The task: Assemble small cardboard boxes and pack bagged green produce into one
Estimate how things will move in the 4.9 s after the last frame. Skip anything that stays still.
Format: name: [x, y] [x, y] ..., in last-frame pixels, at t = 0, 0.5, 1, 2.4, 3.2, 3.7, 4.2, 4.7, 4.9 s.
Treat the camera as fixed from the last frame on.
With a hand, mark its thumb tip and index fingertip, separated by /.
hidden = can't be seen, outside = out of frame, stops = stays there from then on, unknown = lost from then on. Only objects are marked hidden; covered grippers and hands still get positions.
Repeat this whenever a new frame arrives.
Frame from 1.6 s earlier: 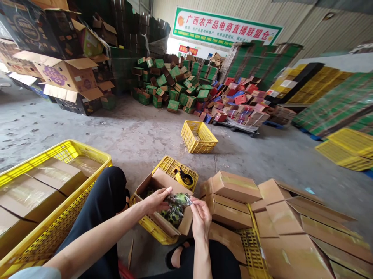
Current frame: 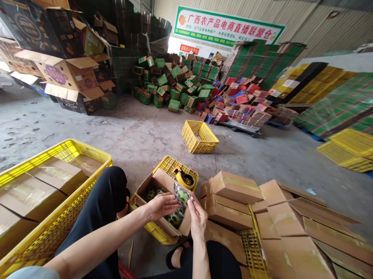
green fruit in black-dotted clear bag: [182, 196] [175, 192] [180, 195] [179, 204] [183, 203] [179, 194] [175, 191] [182, 199] [182, 197]
left hand: [175, 195]/[174, 194] [174, 188]/[171, 186] [177, 193]/[175, 182] [174, 195]/[174, 196] [175, 186]/[172, 197] [173, 186]/[178, 193] [176, 194]/[176, 193] [175, 198]/[175, 193] [176, 204]/[176, 197]
right hand: [189, 201]/[188, 194] [186, 206]/[183, 200] [184, 201]/[183, 195] [190, 200]/[189, 202] [197, 200]/[195, 202] [185, 202]/[184, 203] [194, 199]/[189, 197] [192, 200]/[193, 200] [192, 200]/[192, 200]

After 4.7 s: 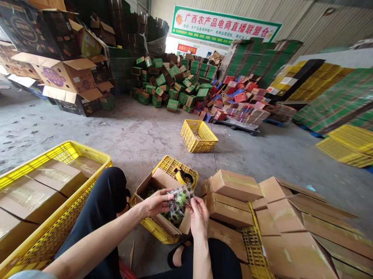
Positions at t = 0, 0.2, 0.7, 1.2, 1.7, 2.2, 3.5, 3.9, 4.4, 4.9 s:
green fruit in black-dotted clear bag: [181, 198] [181, 196] [181, 197] [180, 200] [176, 210] [178, 210] [173, 215] stops
left hand: [174, 197]/[175, 192] [176, 203]/[176, 196] [178, 203]/[178, 195] [177, 204]/[178, 197] [159, 191]/[164, 189] [162, 198]/[164, 194] [163, 196]/[165, 194] [168, 193]/[169, 188] [172, 189]/[172, 188] [171, 188]/[166, 193]
right hand: [192, 198]/[192, 198] [192, 199]/[192, 199] [193, 198]/[192, 196] [190, 199]/[191, 189] [184, 203]/[183, 201] [189, 206]/[183, 202] [186, 200]/[182, 196] [181, 197]/[176, 192] [183, 201]/[182, 193] [189, 200]/[190, 199]

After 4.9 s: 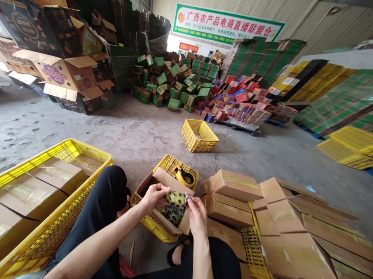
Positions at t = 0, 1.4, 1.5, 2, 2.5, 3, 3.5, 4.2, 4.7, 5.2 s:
yellow-green fruit in black-dotted clear bag: [177, 198] [178, 197] [178, 197] [178, 196] [179, 196] [177, 200] [176, 199] [179, 199] [179, 198] [185, 198]
left hand: [172, 188]/[167, 192] [175, 199]/[174, 180] [174, 194]/[174, 183] [172, 187]/[171, 189] [172, 187]/[171, 188] [173, 189]/[173, 192] [173, 195]/[172, 186] [172, 187]/[173, 189] [178, 189]/[174, 192] [179, 197]/[180, 185]
right hand: [190, 199]/[190, 199] [183, 199]/[185, 189] [183, 200]/[186, 189] [183, 201]/[186, 189] [189, 199]/[191, 199] [189, 204]/[190, 203] [185, 199]/[184, 191] [185, 201]/[186, 191] [188, 197]/[186, 191] [194, 199]/[193, 194]

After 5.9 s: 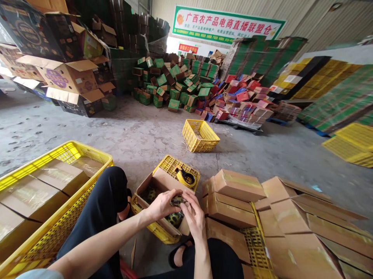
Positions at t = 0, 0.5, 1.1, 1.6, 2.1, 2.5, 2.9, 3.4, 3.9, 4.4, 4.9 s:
yellow-green fruit in black-dotted clear bag: [178, 201] [179, 199] [180, 199] [185, 197] [181, 199] [180, 198] [180, 200] [176, 195] [179, 195] [180, 197] [179, 199]
left hand: [182, 210]/[185, 194] [179, 210]/[178, 186] [177, 204]/[175, 192] [174, 196]/[171, 197] [177, 198]/[177, 191] [178, 204]/[178, 189] [175, 192]/[176, 189] [174, 198]/[172, 185] [176, 200]/[173, 178] [175, 196]/[176, 191] [175, 196]/[175, 193]
right hand: [182, 204]/[184, 196] [188, 202]/[188, 203] [189, 201]/[190, 201] [197, 200]/[199, 200] [192, 201]/[194, 198] [185, 202]/[186, 192] [183, 207]/[186, 197] [187, 201]/[189, 187] [184, 201]/[186, 193] [182, 203]/[185, 194] [180, 206]/[184, 195]

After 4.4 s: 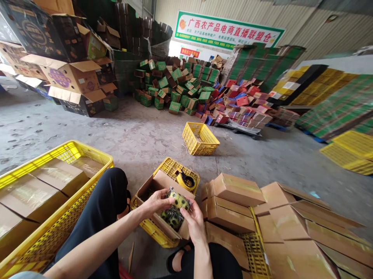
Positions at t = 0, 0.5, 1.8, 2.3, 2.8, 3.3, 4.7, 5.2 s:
yellow-green fruit in black-dotted clear bag: [181, 201] [180, 203] [183, 201] [175, 195] [176, 206] [178, 198] [174, 192] [172, 195]
left hand: [175, 199]/[176, 195] [176, 199]/[175, 196] [179, 201]/[178, 182] [177, 195]/[171, 182] [176, 195]/[175, 191] [173, 189]/[174, 187] [168, 182]/[167, 188] [169, 199]/[172, 182]
right hand: [182, 207]/[185, 198] [180, 210]/[184, 199] [191, 201]/[182, 200] [184, 202]/[182, 195] [181, 205]/[183, 194] [181, 205]/[185, 191] [177, 197]/[186, 187] [181, 195]/[179, 195]

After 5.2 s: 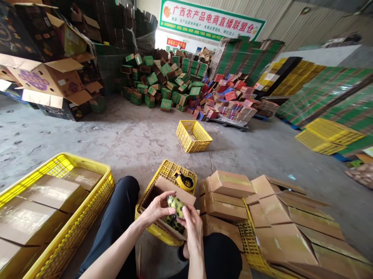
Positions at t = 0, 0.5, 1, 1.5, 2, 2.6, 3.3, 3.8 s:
yellow-green fruit in black-dotted clear bag: [177, 206] [180, 206] [180, 205] [175, 197] [178, 206] [183, 207] [182, 207] [177, 204]
left hand: [175, 212]/[175, 192] [175, 200]/[176, 196] [179, 218]/[178, 188] [178, 200]/[175, 193] [181, 217]/[179, 199] [176, 203]/[179, 202] [175, 202]/[175, 195] [174, 207]/[174, 193]
right hand: [185, 206]/[183, 204] [186, 207]/[185, 203] [192, 207]/[192, 200] [185, 207]/[179, 208] [184, 206]/[186, 198] [188, 208]/[193, 199] [183, 210]/[192, 199] unknown

